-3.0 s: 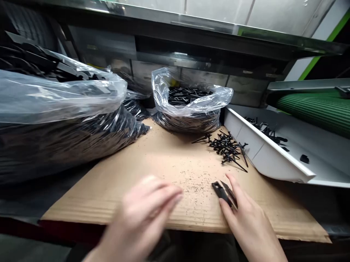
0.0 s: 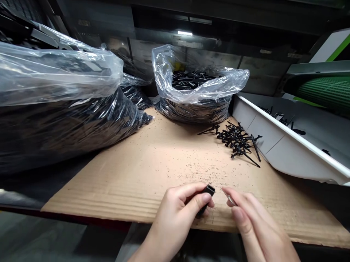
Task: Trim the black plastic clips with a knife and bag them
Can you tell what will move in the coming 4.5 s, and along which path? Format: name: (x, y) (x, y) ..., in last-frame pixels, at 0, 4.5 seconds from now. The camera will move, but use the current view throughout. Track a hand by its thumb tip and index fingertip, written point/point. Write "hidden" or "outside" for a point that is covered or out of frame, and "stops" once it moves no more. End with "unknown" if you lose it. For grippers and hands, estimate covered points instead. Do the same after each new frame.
metal utility knife: (230, 199) (254, 148)
left hand: (211, 194)/(216, 198) (184, 200)/(187, 171)
right hand: (231, 215)/(222, 193) (239, 150)/(237, 113)

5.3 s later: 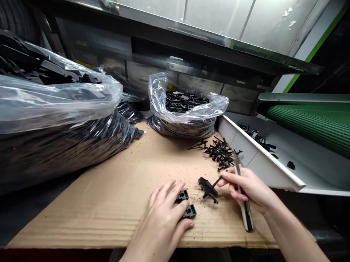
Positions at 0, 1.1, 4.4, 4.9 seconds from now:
metal utility knife: (242, 193) hidden hidden (216, 221)
black plastic sprue: (212, 188) (202, 171) stops
chunky black plastic clip: (189, 212) (203, 212) hidden hidden
chunky black plastic clip: (182, 196) (183, 195) (204, 217) (206, 218)
flat black plastic lever clip: (206, 186) (215, 181) stops
left hand: (188, 217)/(192, 205) (203, 217)/(213, 209) (205, 221)/(214, 213) (205, 220)/(213, 215)

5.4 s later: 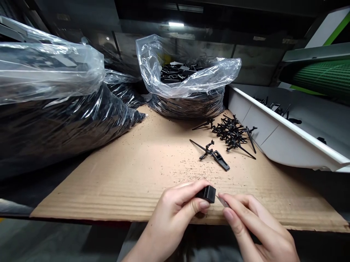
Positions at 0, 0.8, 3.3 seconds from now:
metal utility knife: (224, 202) (238, 203) (219, 205)
chunky black plastic clip: (207, 194) (201, 188) (206, 206)
left hand: (207, 201)/(216, 199) (204, 189)/(203, 170) (198, 205)/(215, 201)
right hand: (225, 217)/(217, 197) (241, 217)/(235, 205) (218, 210)/(229, 239)

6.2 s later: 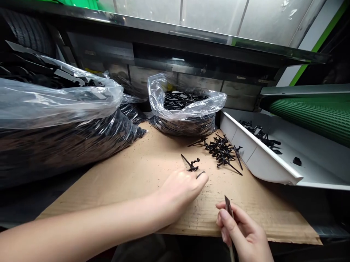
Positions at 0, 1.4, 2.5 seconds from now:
metal utility knife: (230, 215) (204, 207) (212, 195)
flat black plastic lever clip: (200, 175) (190, 201) (190, 206)
left hand: (195, 184)/(198, 186) (182, 210)/(191, 214) (181, 213)/(192, 212)
right hand: (221, 210)/(216, 206) (208, 216)/(202, 207) (215, 200)/(209, 199)

